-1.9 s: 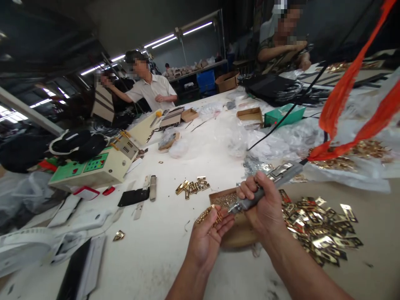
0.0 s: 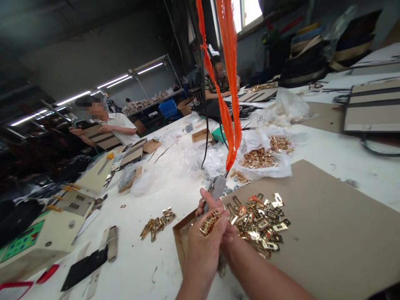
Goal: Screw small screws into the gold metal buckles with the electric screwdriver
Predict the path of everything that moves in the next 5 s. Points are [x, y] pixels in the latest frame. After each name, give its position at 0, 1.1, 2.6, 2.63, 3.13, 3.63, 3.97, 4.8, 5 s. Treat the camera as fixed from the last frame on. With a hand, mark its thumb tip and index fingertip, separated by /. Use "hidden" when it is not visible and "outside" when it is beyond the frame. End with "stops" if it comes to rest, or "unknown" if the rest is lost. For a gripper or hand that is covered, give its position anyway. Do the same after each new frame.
grey electric screwdriver: [214, 192] [218, 202] [218, 202] [219, 202] [222, 201] [224, 198] [221, 195] [221, 200] [219, 205]
bunch of gold metal buckles: [210, 222] [164, 257] [178, 252] [178, 252] [182, 251] [177, 252] [169, 258] [184, 247] [155, 271]
left hand: [229, 215]/[225, 209] [171, 246]/[176, 239] [188, 243]/[193, 237] [189, 243]/[194, 236] [192, 244]/[198, 238] [187, 243]/[192, 238] [183, 244]/[184, 238] [195, 234]/[200, 224] [167, 253]/[175, 243]
right hand: [205, 191]/[202, 201] [209, 190]/[212, 202] [210, 193]/[211, 204] [210, 192]/[211, 204] [211, 191]/[215, 203] [213, 189]/[216, 202] [208, 189]/[210, 200] [209, 192]/[211, 207] [208, 198]/[213, 205]

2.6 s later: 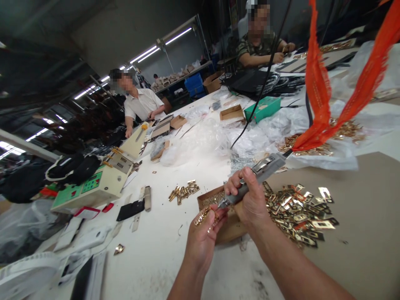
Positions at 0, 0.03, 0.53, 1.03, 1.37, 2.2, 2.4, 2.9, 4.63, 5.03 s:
grey electric screwdriver: [255, 179] [256, 179] [259, 179] [262, 177] [254, 173] [256, 179] [252, 183] [258, 179] [251, 186] [254, 184]
bunch of gold metal buckles: [204, 216] [204, 216] [208, 216] [203, 216] [196, 219] [213, 214] [184, 226] [205, 216] [195, 222] [199, 217]
left hand: [213, 211]/[217, 207] [214, 211]/[218, 207] [218, 212]/[224, 209] [213, 211]/[216, 208] [210, 211]/[209, 206] [227, 205]/[228, 197] [196, 214]/[201, 208] [218, 214]/[220, 206] [208, 216]/[212, 210] [208, 207]/[213, 203]
right hand: [247, 167]/[244, 180] [248, 167]/[245, 180] [247, 166]/[247, 180] [250, 164]/[249, 179] [241, 165]/[240, 177] [243, 168]/[242, 183] [240, 173]/[244, 182] [252, 164]/[248, 175] [246, 177]/[250, 186] [248, 169]/[247, 181]

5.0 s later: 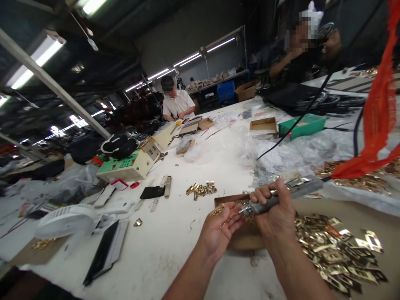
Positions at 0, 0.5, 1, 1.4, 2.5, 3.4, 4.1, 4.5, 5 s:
bunch of gold metal buckles: [219, 213] [221, 214] [221, 215] [215, 213] [234, 206] [220, 212] [218, 213] [227, 217] [228, 217]
left hand: [230, 207]/[234, 205] [231, 208]/[235, 205] [231, 209]/[235, 207] [226, 208]/[229, 207] [252, 201]/[252, 196] [231, 207]/[234, 203] [230, 208]/[233, 204] [242, 216]/[243, 209] [242, 216]/[243, 210]
right hand: [281, 181]/[276, 193] [278, 180]/[274, 194] [268, 185]/[273, 197] [275, 179]/[273, 192] unknown

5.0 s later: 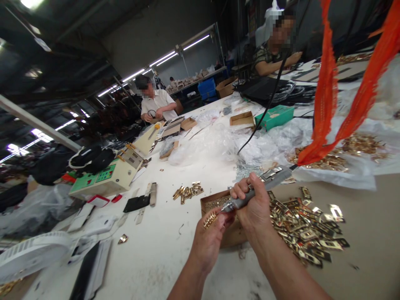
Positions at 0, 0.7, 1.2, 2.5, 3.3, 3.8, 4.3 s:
grey electric screwdriver: [260, 188] [262, 187] [260, 188] [262, 189] hidden hidden [249, 178]
bunch of gold metal buckles: [210, 220] [206, 220] [209, 220] [210, 220] [231, 217] [273, 203] [205, 189]
left hand: [223, 216]/[225, 209] [219, 215]/[220, 206] [224, 217]/[225, 206] [225, 216]/[227, 206] [256, 208]/[249, 197] [310, 200]/[292, 186] [214, 180]/[215, 176]

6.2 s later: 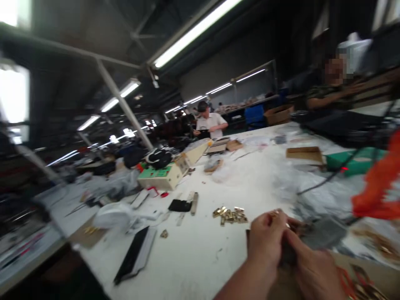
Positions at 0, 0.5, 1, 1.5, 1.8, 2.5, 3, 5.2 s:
grey electric screwdriver: [316, 238] [298, 236] [320, 239] [354, 245] [353, 246] [348, 245] [375, 250] hidden
bunch of gold metal buckles: [277, 216] [259, 224] [244, 237] [265, 245] [265, 244] [265, 242] [275, 253] hidden
left hand: [285, 211]/[293, 220] [271, 218]/[277, 224] [251, 230]/[257, 238] [274, 239]/[277, 246] [273, 237]/[276, 244] [273, 239]/[276, 245] [281, 245]/[286, 255] unknown
right hand: [281, 231]/[285, 231] [272, 238]/[285, 226] unknown

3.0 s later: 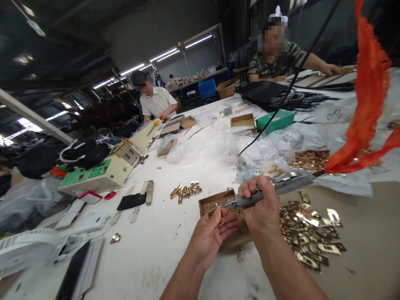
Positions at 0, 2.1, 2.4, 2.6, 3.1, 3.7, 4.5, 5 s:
grey electric screwdriver: [274, 189] hidden [265, 189] [267, 189] [262, 190] [260, 192] [272, 188] [272, 189]
bunch of gold metal buckles: [217, 217] hidden [191, 215] [204, 214] [211, 214] [210, 214] [216, 216] [215, 216]

